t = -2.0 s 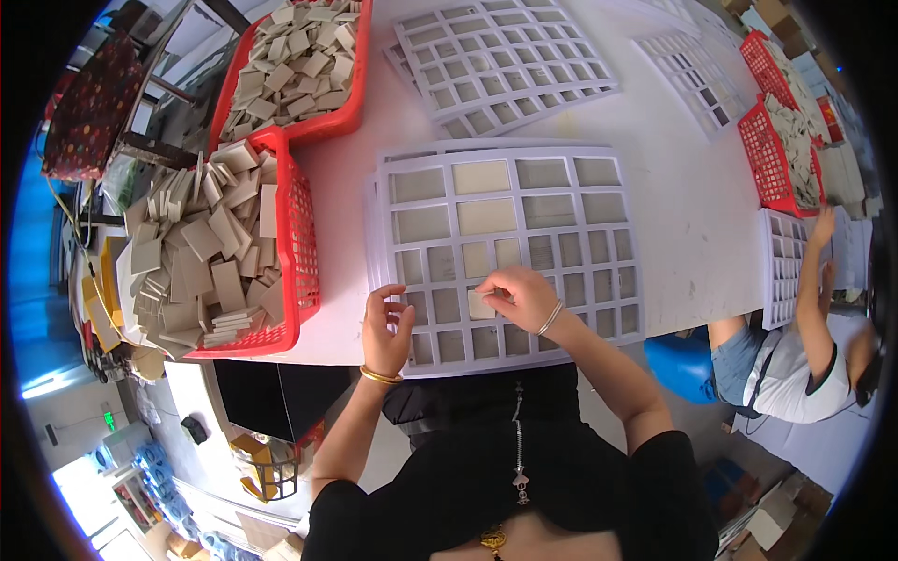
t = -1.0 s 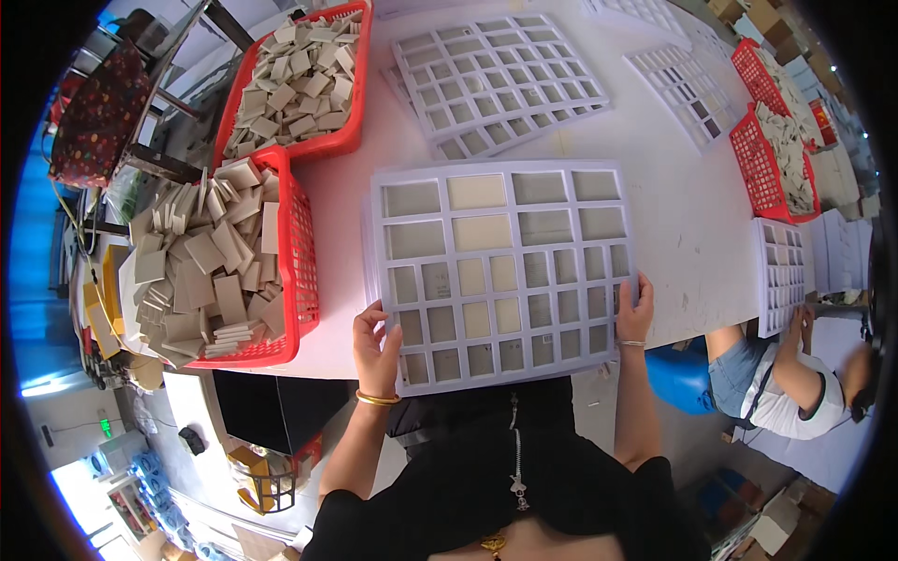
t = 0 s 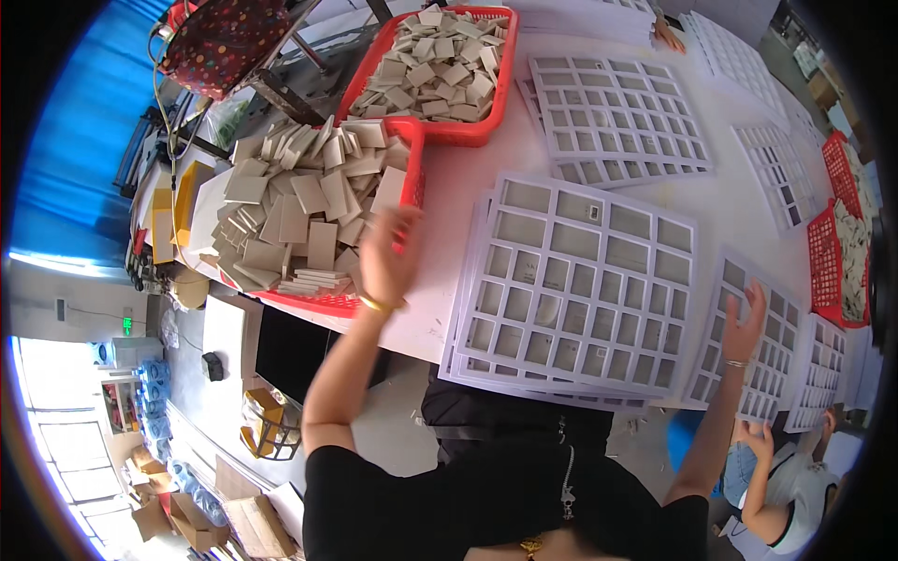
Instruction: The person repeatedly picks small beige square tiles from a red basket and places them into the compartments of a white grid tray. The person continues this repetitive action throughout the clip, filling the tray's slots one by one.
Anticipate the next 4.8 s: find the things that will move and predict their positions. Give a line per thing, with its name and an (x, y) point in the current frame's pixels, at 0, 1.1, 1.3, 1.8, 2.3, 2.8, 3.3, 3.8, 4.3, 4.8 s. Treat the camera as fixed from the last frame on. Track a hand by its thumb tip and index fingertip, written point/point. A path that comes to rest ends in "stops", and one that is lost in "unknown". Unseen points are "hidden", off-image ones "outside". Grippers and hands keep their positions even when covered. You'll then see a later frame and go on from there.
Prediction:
white grid tray: (749, 341) (827, 364) (827, 364) (827, 364) (827, 364) (827, 364) hidden hidden hidden hidden
large beige tile: hidden (355, 197) (385, 208) (448, 239) (538, 264) (581, 236) (573, 240) stops
large beige tile: hidden (355, 191) (385, 203) (451, 236) (544, 263) (632, 223) (644, 215) (580, 208) stops
left hand: (419, 224)/(417, 214) (349, 238)/(343, 224) (363, 248)/(364, 237) (340, 254)/(341, 227) (504, 289)/(505, 239) (556, 242)/(552, 215) (549, 242)/(550, 224) (558, 272)/(565, 260) (553, 279)/(563, 264) (376, 82)/(368, 71)
right hand: (733, 299)/(753, 280) (592, 302)/(596, 275) (519, 286)/(532, 236) (462, 244)/(473, 209) (549, 280)/(559, 242) (631, 239)/(638, 234) (651, 226)/(657, 220) (593, 208)/(594, 201) (581, 225)/(578, 222) (578, 239)/(573, 228)

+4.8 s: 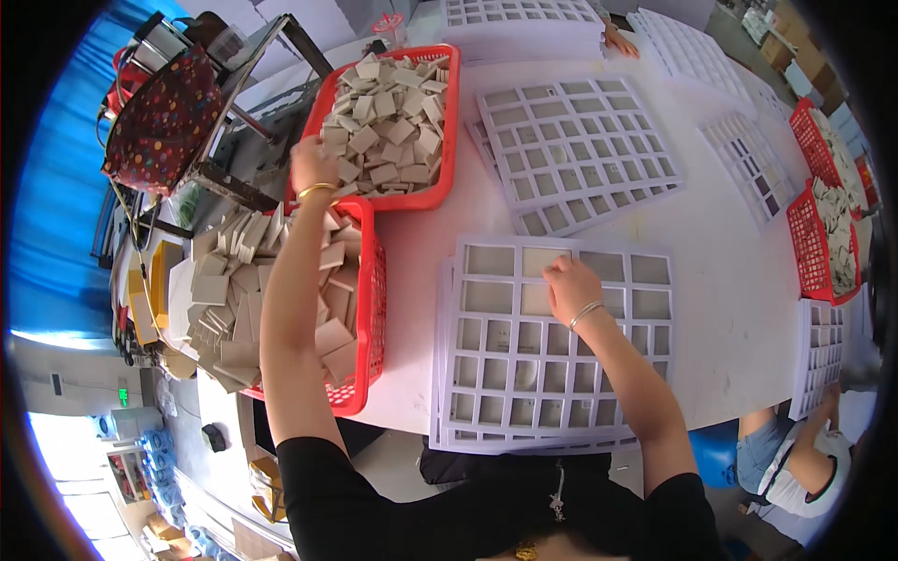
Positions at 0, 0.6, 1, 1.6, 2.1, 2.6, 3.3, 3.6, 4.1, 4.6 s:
small beige tile: hidden hidden hidden (558, 260) (564, 334) hidden hidden hidden (560, 335) (560, 335)
small beige tile: hidden hidden hidden (537, 278) (510, 329) (529, 335) stops
small beige tile: hidden hidden hidden (520, 303) (481, 328) (503, 328) (494, 324) (512, 333) (560, 372) (555, 373)
small beige tile: hidden hidden hidden (536, 324) (486, 359) (502, 363) (486, 358) (500, 365) (486, 359) (509, 352)
left hand: (329, 150)/(319, 138) (330, 158)/(334, 142) (362, 131)/(359, 114) (521, 289)/(534, 274) (491, 330)/(488, 320) (511, 333)/(507, 321) (496, 330)/(497, 320) (514, 343)/(514, 333) (502, 351)/(493, 343) (511, 330)/(500, 328)
right hand: (555, 289)/(549, 279) (557, 289)/(554, 279) (551, 284)/(552, 280) (551, 272)/(558, 261) (572, 329)/(566, 319) (544, 333)/(547, 315) (539, 328)/(530, 325) (527, 341)/(525, 326) (569, 366)/(566, 357) (545, 354)/(539, 347)

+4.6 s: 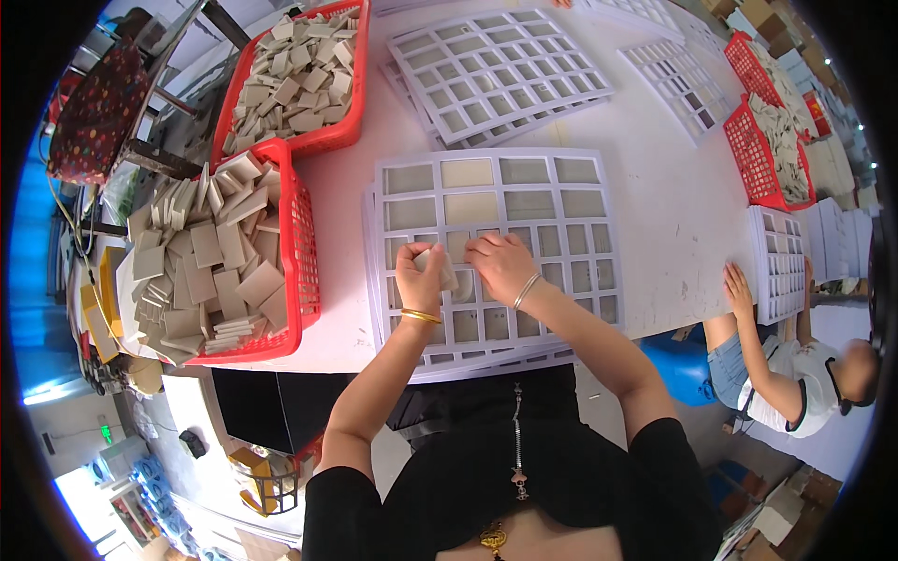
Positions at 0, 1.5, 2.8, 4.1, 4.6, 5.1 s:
white grid tray: (500, 248) (500, 248) (545, 236) (785, 267) stops
small beige tile: (492, 285) hidden (545, 284) hidden hidden hidden
small beige tile: (441, 271) (462, 287) (512, 287) hidden hidden hidden
small beige tile: hidden hidden hidden (518, 234) (489, 248) (486, 261)
left hand: (438, 247)/(428, 248) (363, 296)/(360, 299) (409, 303)/(405, 298) (281, 265)/(274, 245) (285, 293)/(283, 279) (276, 253)/(266, 252)
right hand: (479, 268)/(471, 261) (472, 281)/(472, 281) (673, 274)/(666, 268) (524, 235)/(522, 216) (498, 242)/(492, 234) (494, 253)/(490, 250)

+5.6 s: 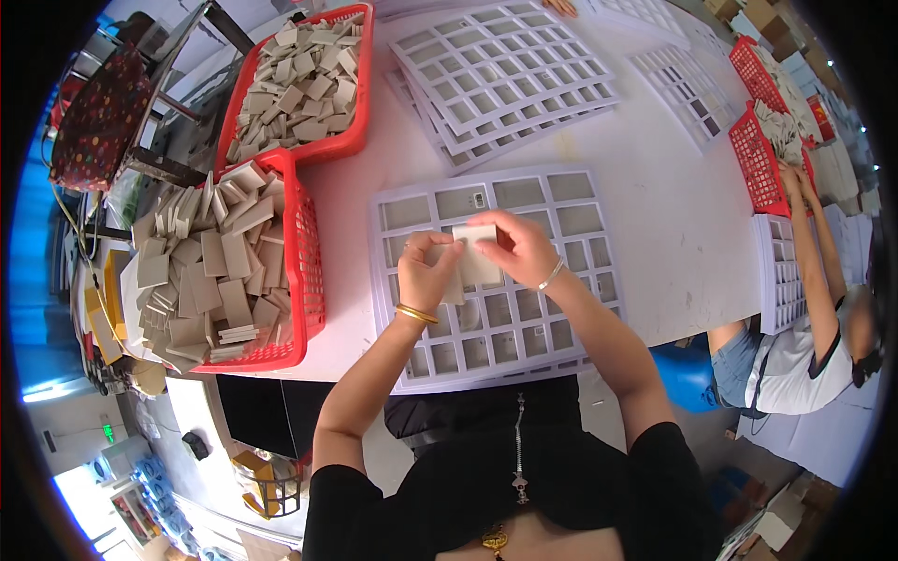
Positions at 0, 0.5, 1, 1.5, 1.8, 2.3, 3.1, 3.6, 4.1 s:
large beige tile: (477, 254) (461, 198) stops
large beige tile: (449, 278) (423, 249) (459, 242) (468, 238) stops
left hand: (456, 247)/(448, 243) (402, 246)/(395, 231) (440, 246)/(433, 232) (447, 240)/(442, 227) (449, 240)/(450, 228) (452, 218)/(456, 216) (284, 143)/(262, 123) (261, 138)/(249, 123) (248, 101)/(255, 96)
right hand: (481, 243)/(481, 216) (477, 196)/(480, 179) (483, 198)/(479, 189) (485, 225)/(482, 202) (490, 231)/(485, 218) (495, 229)/(495, 232) (498, 239)/(498, 239) (497, 238)/(497, 238) (491, 233)/(487, 230)

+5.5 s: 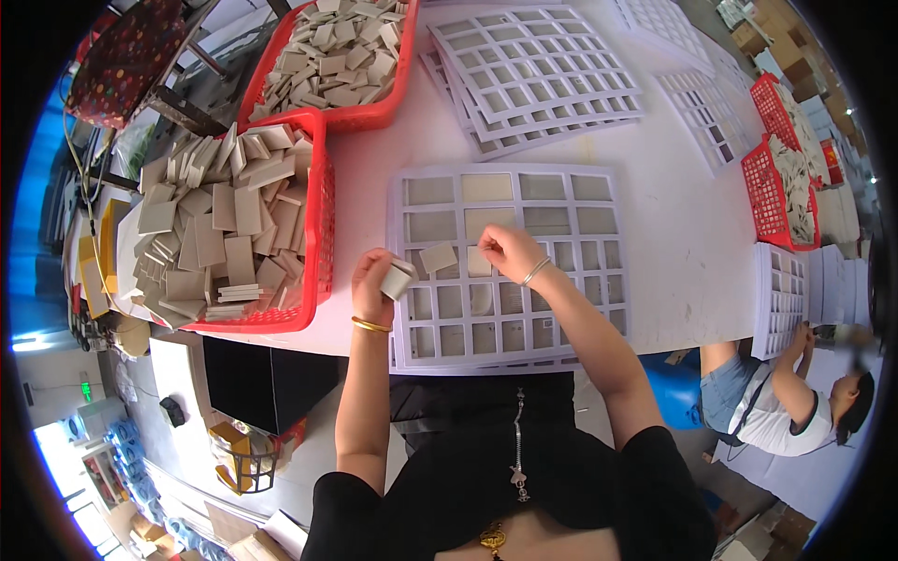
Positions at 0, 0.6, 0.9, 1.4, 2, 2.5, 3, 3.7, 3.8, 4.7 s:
white grid tray: (512, 262) (512, 262) (512, 262) (512, 262) (512, 262) (512, 262) (513, 261) (647, 259) (685, 265) (795, 305)
small beige tile: (438, 257) (443, 257) (501, 272) (510, 295) (508, 297) (506, 297) (508, 297) (508, 297) (508, 297) hidden
small beige tile: (401, 268) (418, 262) (442, 276) (484, 300) (479, 299) (477, 298) (479, 300) (479, 300) (479, 300) hidden
small beige tile: (394, 282) (405, 282) (427, 298) hidden hidden hidden hidden hidden hidden (497, 262)
left hand: (385, 256)/(389, 253) (398, 256)/(405, 247) (426, 272)/(430, 264) (489, 285)/(489, 279) (465, 315)/(486, 297) (457, 334)/(476, 317) (401, 324)/(390, 294) (536, 319)/(539, 275) (580, 321)/(594, 283) (472, 254)/(480, 240)
right hand: (485, 255)/(484, 248) (447, 266)/(439, 243) (515, 279)/(505, 263) (511, 298)/(499, 293) (515, 309)/(508, 291) (521, 315)/(510, 301) (618, 280)/(633, 271) (732, 300)/(730, 295) (763, 302)/(767, 308) (499, 273)/(506, 260)

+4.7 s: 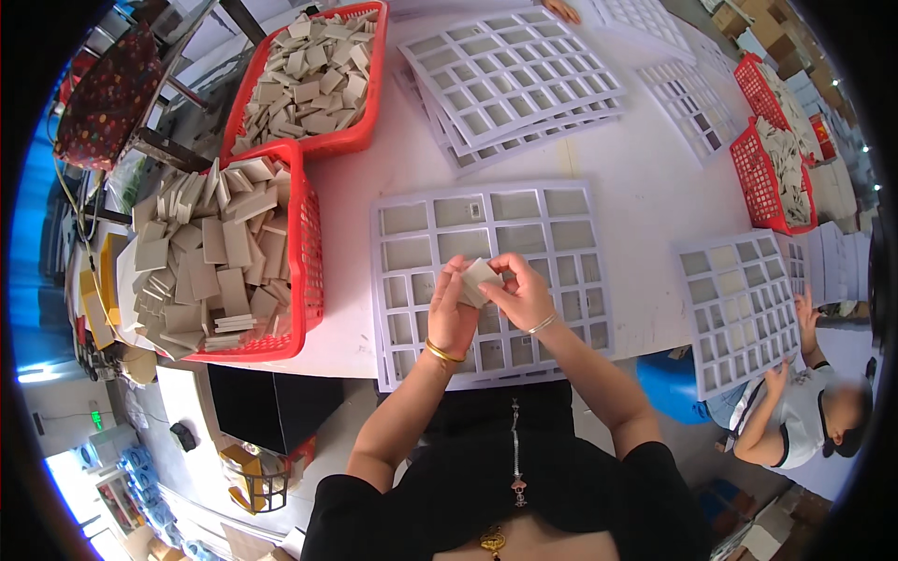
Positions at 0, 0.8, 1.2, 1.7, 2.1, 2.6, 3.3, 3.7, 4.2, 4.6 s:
small beige tile: hidden hidden hidden (463, 295) (521, 290) (495, 314) (488, 319) stops
large beige tile: hidden hidden hidden hidden hidden (225, 287) (465, 263) (457, 235) (458, 246) (466, 243)
large beige tile: hidden hidden hidden hidden hidden (228, 291) (472, 269) (472, 242) (489, 194) (469, 204)
left hand: (454, 271)/(463, 256) (447, 272)/(447, 267) (450, 269)/(448, 261) (424, 291)/(414, 258) (263, 319)/(251, 297) (223, 288)/(213, 275) (439, 253)/(436, 253) (436, 233)/(433, 234) (441, 249)/(437, 228) (458, 259)/(463, 231)
right hand: (483, 288)/(490, 274) (494, 273)/(492, 259) (489, 275)/(482, 263) (468, 299)/(465, 272) (525, 287)/(530, 274) (499, 309)/(498, 299) (495, 255)/(488, 245) (486, 233)/(482, 222) (507, 194)/(505, 183) (485, 196)/(484, 187)

